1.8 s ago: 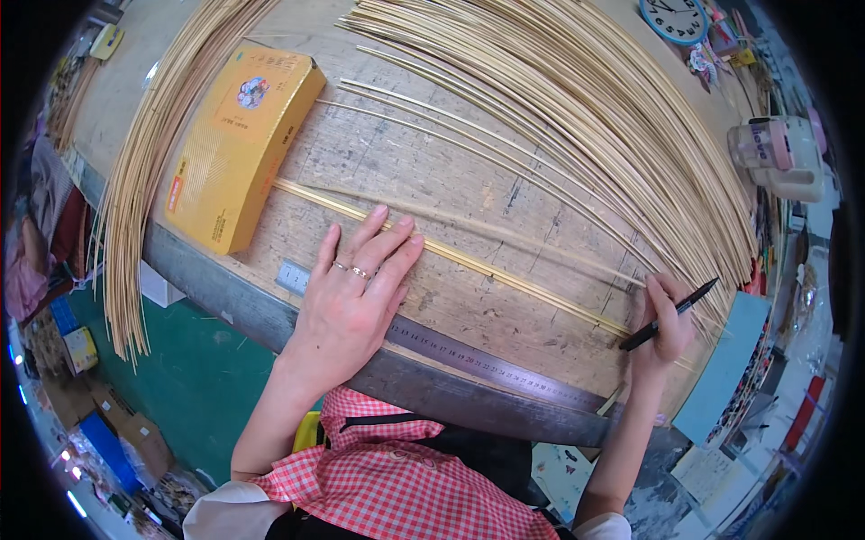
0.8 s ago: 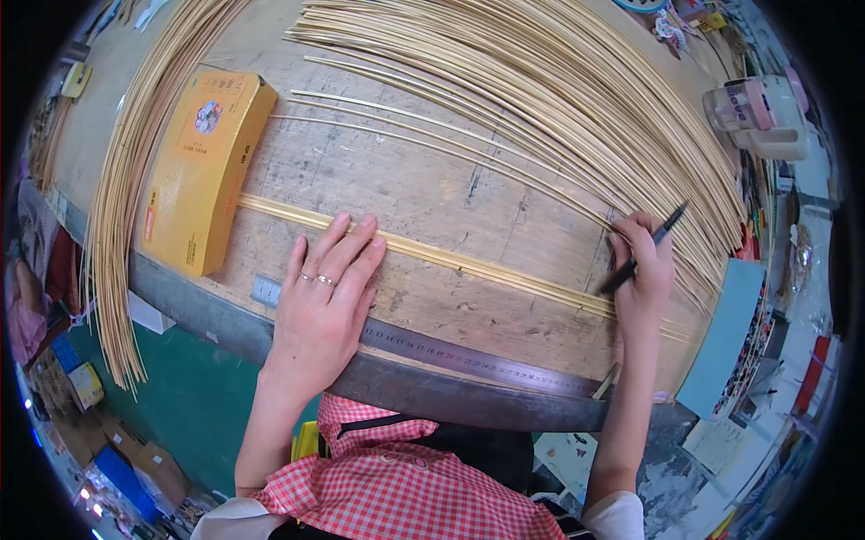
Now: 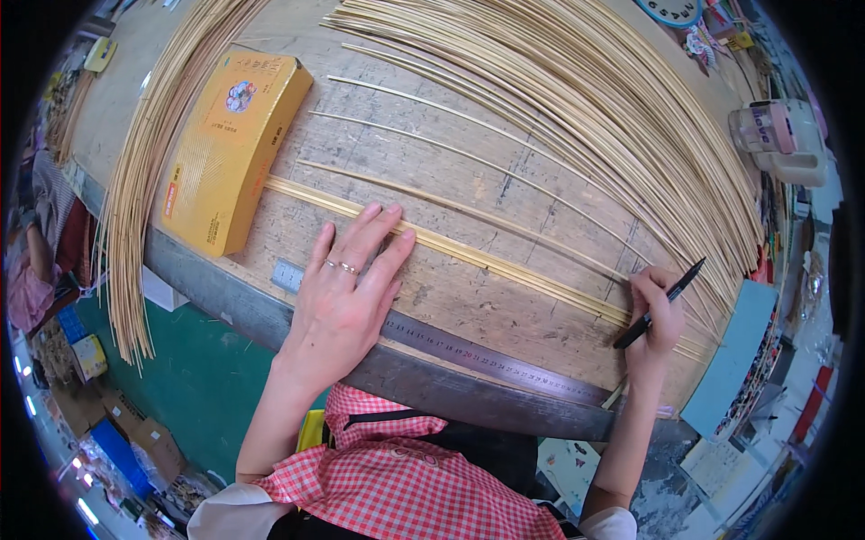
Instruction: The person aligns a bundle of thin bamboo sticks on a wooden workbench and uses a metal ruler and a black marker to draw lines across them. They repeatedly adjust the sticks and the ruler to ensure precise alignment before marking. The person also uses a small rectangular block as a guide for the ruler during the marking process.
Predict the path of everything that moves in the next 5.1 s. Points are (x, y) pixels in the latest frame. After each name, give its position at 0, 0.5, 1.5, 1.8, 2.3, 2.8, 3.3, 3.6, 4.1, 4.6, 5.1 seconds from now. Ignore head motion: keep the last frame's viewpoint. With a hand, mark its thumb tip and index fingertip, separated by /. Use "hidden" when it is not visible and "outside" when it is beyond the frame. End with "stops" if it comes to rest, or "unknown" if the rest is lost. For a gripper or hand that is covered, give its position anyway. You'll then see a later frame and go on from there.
black marker: (661, 304) (632, 313) (531, 321) (525, 327) (641, 250) (629, 293) (652, 264) (663, 231) (646, 296) (648, 283) (671, 268)
thin bamboo stick: (503, 224) (490, 254) hidden hidden hidden hidden hidden hidden hidden hidden hidden
thin bamboo stick: (518, 177) (518, 177) (518, 177) (518, 177) (519, 178) (484, 239) hidden hidden hidden hidden hidden
thin bamboo stick: (532, 150) (532, 150) (532, 150) (532, 150) (532, 150) (532, 150) (532, 150) (536, 147) (501, 233) hidden hidden
thin bamboo stick: hidden hidden hidden hidden hidden hidden hidden hidden (538, 147) (538, 147) (518, 167)
left hand: (388, 283)/(407, 235) (377, 284)/(408, 237) (376, 282)/(407, 237) (375, 284)/(406, 238) (374, 285)/(409, 231) (388, 284)/(410, 229) (370, 284)/(407, 228) stops
right hand: (636, 295)/(636, 280) (606, 317)/(602, 291) (505, 334)/(496, 288) (495, 339)/(490, 290) (621, 244)/(623, 225) (599, 299)/(597, 273) (618, 255)/(626, 237) (642, 223)/(646, 213) (620, 297)/(618, 279) (618, 275)/(623, 259) (646, 260)/(650, 249)

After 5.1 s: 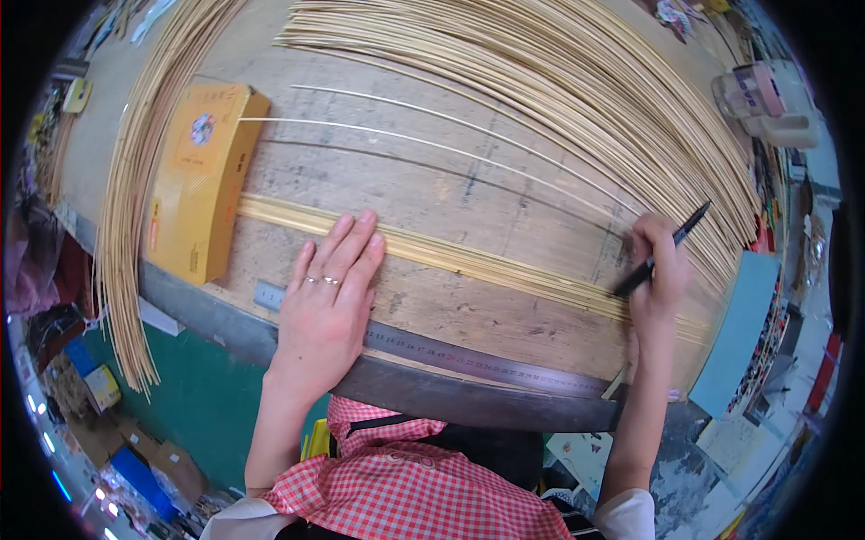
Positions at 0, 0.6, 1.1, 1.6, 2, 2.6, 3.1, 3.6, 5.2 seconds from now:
black marker: (662, 248) (637, 291) (657, 227) (646, 270) (634, 287) (661, 244) (656, 250) (662, 283) (671, 283)
thin bamboo stick: (487, 161) (479, 244) hidden hidden hidden hidden hidden hidden hidden
thin bamboo stick: (511, 142) (511, 142) (525, 143) (485, 215) (471, 241) hidden hidden hidden hidden
thin bamboo stick: hidden hidden hidden hidden hidden hidden (487, 166) (494, 235) hidden
right hand: (635, 243)/(637, 231) (609, 299)/(606, 278) (634, 224)/(639, 216) (618, 271)/(615, 257) (606, 293)/(600, 271) (623, 236)/(626, 222) (630, 248)/(631, 240) (643, 293)/(640, 279) (647, 283)/(642, 265)

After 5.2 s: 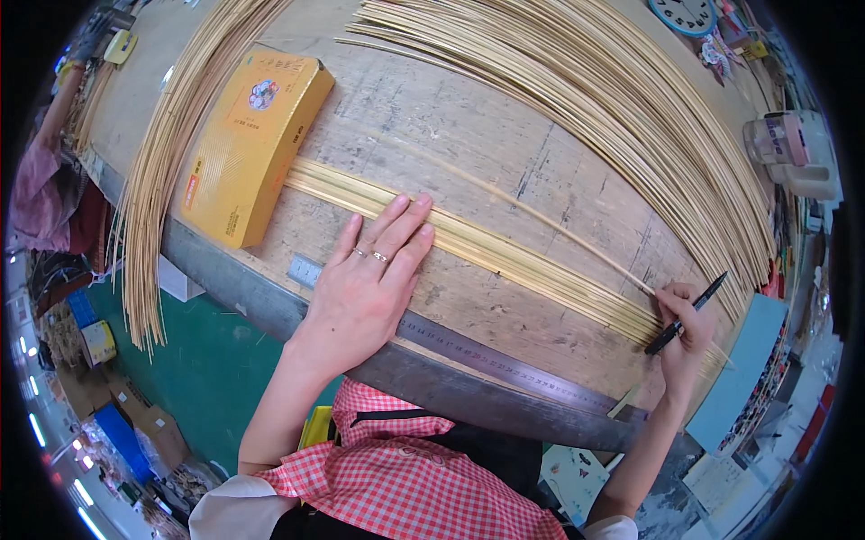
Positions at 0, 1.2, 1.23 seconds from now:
black marker: (687, 313) (582, 322) (582, 322)
right hand: (664, 311)/(662, 293) (563, 320)/(554, 286) (562, 320)/(554, 286)

